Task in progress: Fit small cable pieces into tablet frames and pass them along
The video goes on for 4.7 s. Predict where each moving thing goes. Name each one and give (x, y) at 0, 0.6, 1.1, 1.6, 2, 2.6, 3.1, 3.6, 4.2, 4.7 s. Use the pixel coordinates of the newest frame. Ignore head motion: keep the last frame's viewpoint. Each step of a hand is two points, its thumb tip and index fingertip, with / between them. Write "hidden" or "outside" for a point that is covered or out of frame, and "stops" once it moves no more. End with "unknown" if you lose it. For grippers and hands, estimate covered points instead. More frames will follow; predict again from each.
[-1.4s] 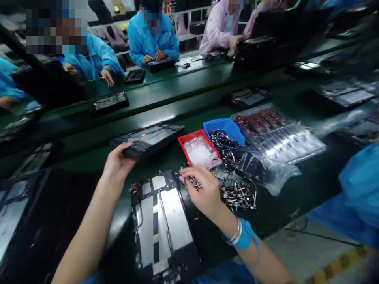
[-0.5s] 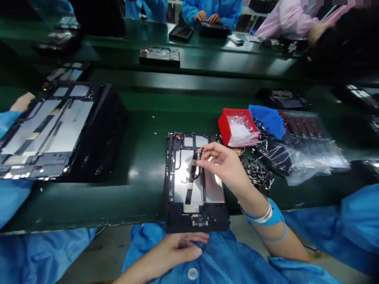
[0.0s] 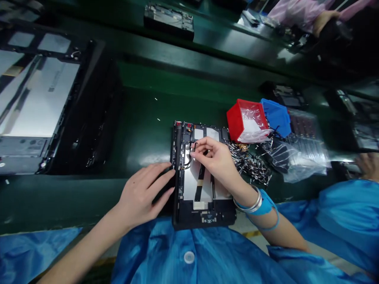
small black cable piece: (193, 148) (194, 149) (193, 146) (191, 146) (190, 147) (199, 143) (195, 144) (193, 141) hidden hidden
left hand: (169, 187)/(175, 174) (175, 184)/(181, 169) (181, 187)/(187, 167) (182, 188)/(190, 169) (184, 188)/(190, 171) (183, 172)/(193, 157) (189, 182)/(197, 161) (189, 171)/(199, 155) (167, 183)/(179, 172) (171, 183)/(183, 170)
right hand: (191, 153)/(193, 149) (194, 149)/(195, 151) (191, 147)/(193, 149) (191, 146)/(192, 149) (191, 146)/(192, 149) (203, 145)/(200, 143) (195, 142)/(199, 144) (196, 140)/(196, 140) (195, 172)/(183, 167) (196, 173)/(185, 168)

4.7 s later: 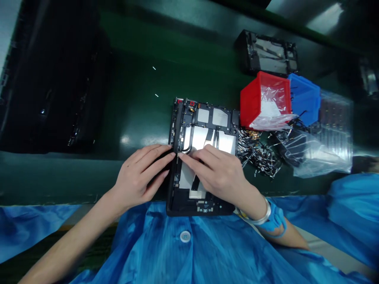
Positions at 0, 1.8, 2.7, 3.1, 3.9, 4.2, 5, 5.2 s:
black tablet frame with silver panel: (269, 54) (269, 54) (269, 54) (269, 54) (269, 54) (269, 54) (224, 32) (223, 38)
small black cable piece: hidden (296, 141) (253, 124) (241, 117) (237, 112) (244, 118) (295, 110) (291, 109)
left hand: (165, 170)/(179, 157) (223, 62)/(231, 25) (249, 130)/(246, 130) (239, 124)/(242, 123) (233, 117)/(236, 121) (241, 117)/(235, 123) outside/(204, 16) outside/(209, 8)
right hand: (194, 161)/(182, 154) (298, 144)/(289, 152) (267, 124)/(273, 117) (294, 100)/(278, 106) (292, 100)/(284, 94) (255, 111)/(244, 113) (298, 113)/(293, 102) (297, 112)/(287, 104)

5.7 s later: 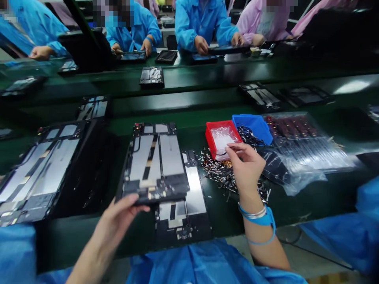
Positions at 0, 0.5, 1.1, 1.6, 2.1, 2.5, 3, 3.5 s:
black tablet frame with silver panel: (154, 162) (184, 197) stops
small black cable piece: (224, 151) (167, 182) (158, 186) (162, 180) stops
left hand: (140, 196)/(139, 193) (163, 258)/(158, 275) (152, 226)/(154, 207) (154, 219)/(155, 205) (153, 220)/(158, 214) stops
right hand: (226, 147)/(227, 145) (165, 188)/(171, 184) (157, 189)/(156, 189) (160, 183)/(163, 184) (162, 183)/(162, 185) (163, 183)/(162, 184) (159, 182)/(163, 184) (162, 181)/(162, 182)

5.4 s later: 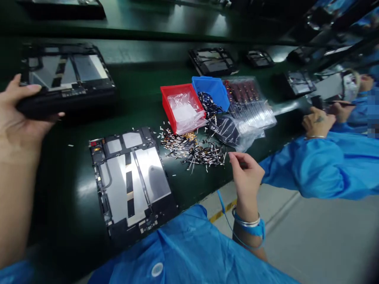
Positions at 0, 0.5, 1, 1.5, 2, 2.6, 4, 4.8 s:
black tablet frame with silver panel: (213, 61) (213, 61) (213, 61) (213, 61) (213, 61) (213, 61) (213, 61) (155, 46)
small black cable piece: hidden hidden (213, 148) (190, 161) (151, 152) (142, 141) (167, 127) (178, 122)
right hand: (231, 154)/(229, 156) (222, 150)/(218, 151) (217, 148)/(213, 151) (198, 163)/(188, 168) (159, 153)/(147, 151) (168, 119)/(162, 117) (171, 126)/(164, 129) (183, 123)/(173, 126)

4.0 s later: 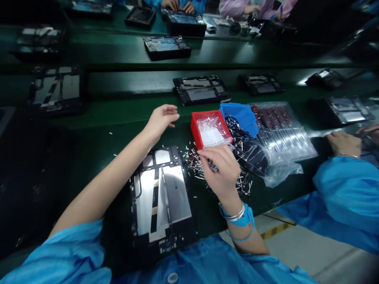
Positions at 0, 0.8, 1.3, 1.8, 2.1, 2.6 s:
black tablet frame with silver panel: (200, 88) (193, 88) (139, 207) (164, 203) stops
small black cable piece: (199, 154) (209, 150) (210, 161) (129, 204) (132, 200) (129, 198)
left hand: (178, 118)/(177, 109) (179, 88)/(173, 85) (131, 265)/(129, 237) outside (119, 245)/(122, 222) (122, 240)/(126, 218)
right hand: (203, 153)/(196, 155) (214, 151)/(204, 153) (209, 161)/(213, 159) (125, 208)/(131, 202) (130, 202)/(134, 200) (129, 201)/(131, 202)

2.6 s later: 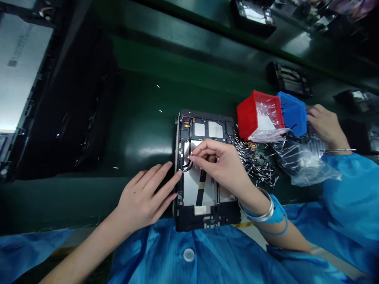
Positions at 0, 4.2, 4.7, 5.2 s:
right hand: (190, 157)/(193, 159) (289, 173)/(283, 171) (285, 177)/(281, 176) (303, 175)/(301, 178)

